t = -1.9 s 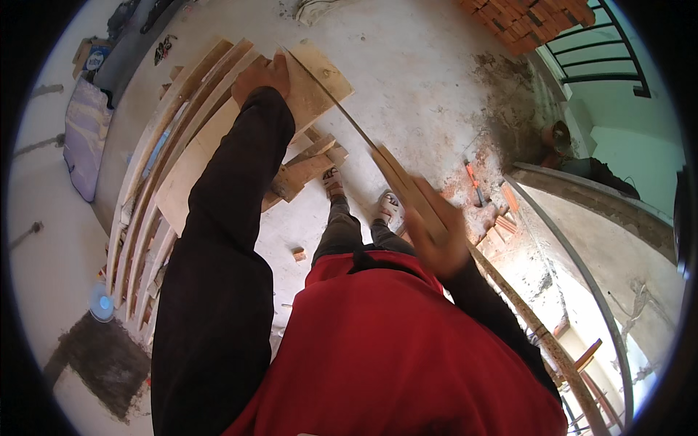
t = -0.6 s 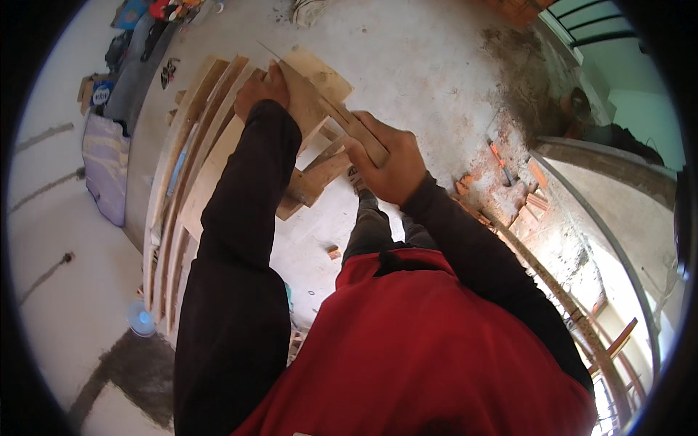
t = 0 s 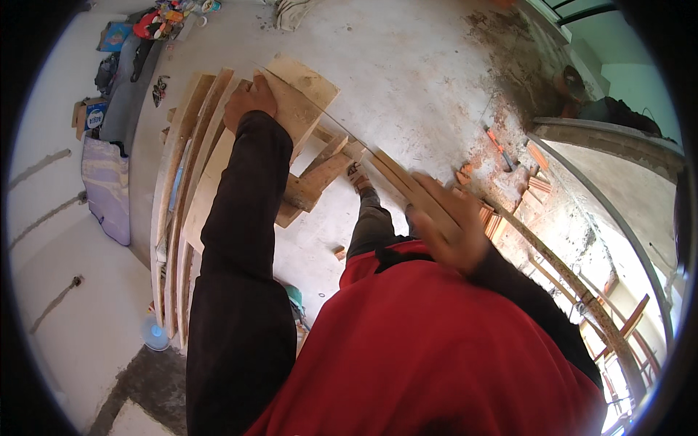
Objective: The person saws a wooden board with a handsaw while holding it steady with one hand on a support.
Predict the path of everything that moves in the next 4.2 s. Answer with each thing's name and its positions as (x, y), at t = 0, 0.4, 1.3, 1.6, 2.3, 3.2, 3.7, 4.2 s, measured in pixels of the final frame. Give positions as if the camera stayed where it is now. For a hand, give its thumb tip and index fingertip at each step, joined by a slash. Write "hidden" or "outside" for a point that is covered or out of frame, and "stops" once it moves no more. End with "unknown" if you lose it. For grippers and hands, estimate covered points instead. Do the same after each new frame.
handsaw with wooden handle: (380, 159) (336, 122) (328, 113) (404, 180) (341, 123) (328, 107) (333, 112) (328, 115)
right hand: (413, 221)/(412, 178) (374, 185)/(375, 147) (367, 171)/(366, 139) (432, 229)/(426, 186) (382, 178)/(378, 147) (364, 153)/(361, 126) (376, 165)/(373, 135) (368, 168)/(368, 128)

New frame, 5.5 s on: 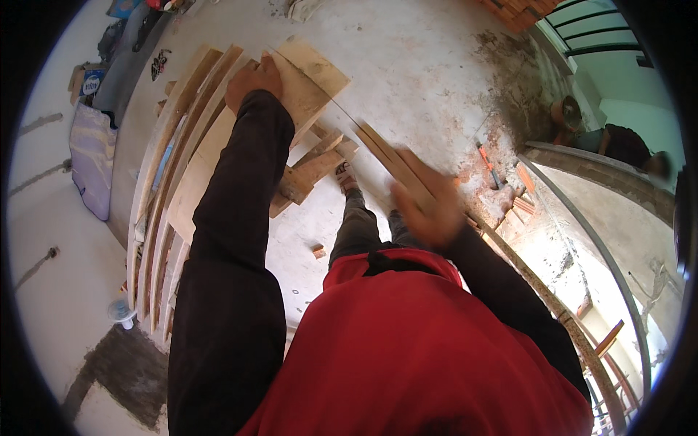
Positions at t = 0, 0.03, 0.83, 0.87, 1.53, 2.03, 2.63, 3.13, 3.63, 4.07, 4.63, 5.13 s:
handsaw with wooden handle: (366, 133) (348, 112) (421, 195) (413, 185) (355, 111) (371, 144) (420, 204) (452, 189) (385, 166) stops
right hand: (391, 189)/(391, 153) (381, 178)/(382, 142) (441, 241)/(439, 197) (433, 232)/(432, 189) (385, 175)/(388, 139) (401, 207)/(406, 166) (444, 246)/(447, 221) (466, 244)/(469, 215) (415, 228)/(418, 185) (419, 226)/(421, 184) stops

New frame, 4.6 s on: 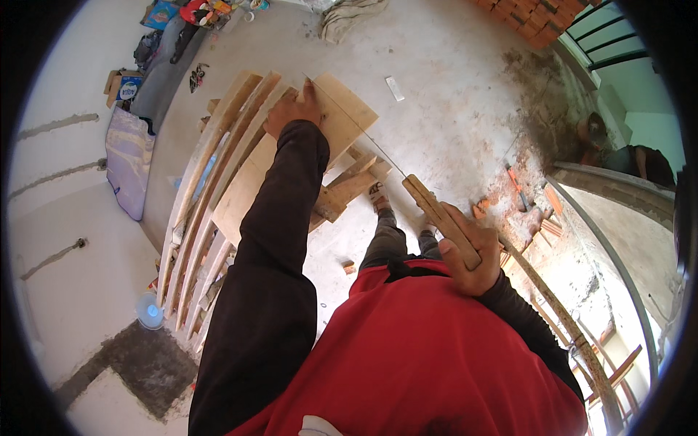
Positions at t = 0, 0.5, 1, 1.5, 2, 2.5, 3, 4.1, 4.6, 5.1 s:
handsaw with wooden handle: (412, 184) (411, 187) (385, 156) (359, 127) (364, 128) (364, 137) (382, 154) (415, 184) (399, 170) (375, 151)
right hand: (443, 244)/(443, 205) (440, 245)/(441, 208) (417, 214)/(421, 178) (386, 174)/(387, 142) (393, 175)/(393, 144) (396, 185)/(397, 155) (409, 204)/(410, 169) (434, 236)/(434, 195) (421, 218)/(421, 181) (408, 203)/(406, 166)

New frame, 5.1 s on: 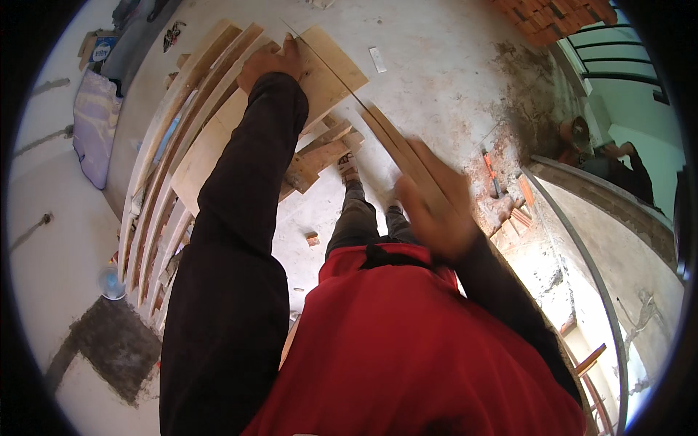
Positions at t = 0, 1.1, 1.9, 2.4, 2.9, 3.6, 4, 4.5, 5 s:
handsaw with wooden handle: (371, 116) (343, 72) (393, 139) (379, 127) (368, 114) (366, 114) (344, 85) (343, 75) (411, 149)
left hand: (293, 38)/(274, 47) (299, 33)/(281, 45) (292, 39)/(276, 51) (292, 38)/(275, 50) (293, 37)/(276, 48) (297, 33)/(277, 44) (297, 34)/(277, 45) (320, 100)/(286, 52) (324, 104)/(283, 54)
right hand: (403, 179)/(405, 138) (367, 121)/(374, 92) (417, 197)/(416, 158) (413, 190)/(411, 148) (404, 181)/(409, 138) (394, 172)/(401, 136) (357, 121)/(368, 91) (347, 117)/(358, 81) (430, 204)/(434, 161)

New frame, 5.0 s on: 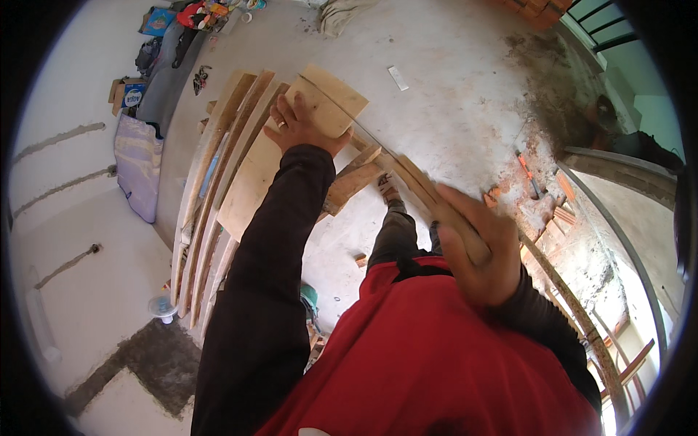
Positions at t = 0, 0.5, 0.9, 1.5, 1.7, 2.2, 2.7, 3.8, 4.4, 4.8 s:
handsaw with wooden handle: (400, 165) (402, 171) (402, 177) (399, 160) (361, 124) (354, 118) (364, 126) (434, 191) (375, 135) (428, 187)
right hand: (426, 213)/(424, 172) (432, 220)/(430, 178) (433, 232)/(434, 188) (431, 208)/(428, 169) (388, 157)/(385, 124) (387, 165)/(384, 130) (404, 173)/(404, 138) (458, 233)/(456, 198) (417, 188)/(411, 152) (470, 251)/(468, 212)

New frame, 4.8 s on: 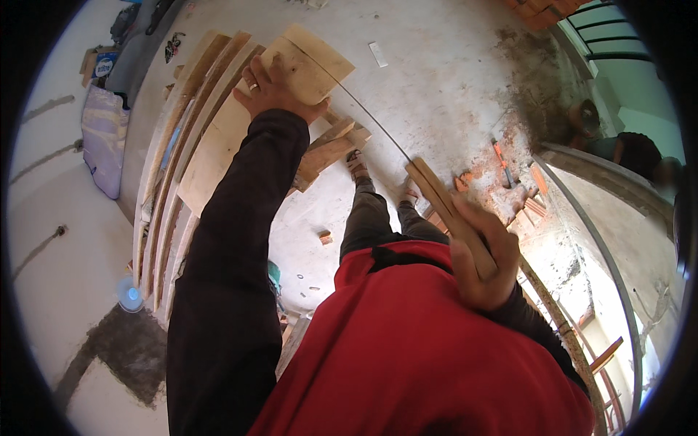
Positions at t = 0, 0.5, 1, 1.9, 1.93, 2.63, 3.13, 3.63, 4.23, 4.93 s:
handsaw with wooden handle: (417, 169) (412, 163) (392, 145) (415, 174) (401, 160) (350, 92) (355, 98) (362, 110) (436, 193) (352, 81)
right hand: (457, 243)/(460, 201) (438, 229)/(447, 185) (431, 217)/(435, 172) (453, 249)/(459, 204) (435, 223)/(439, 178) (390, 147)/(390, 113) (393, 160)/(394, 122) (415, 194)/(417, 156) (460, 246)/(466, 208) (376, 136)/(377, 103)

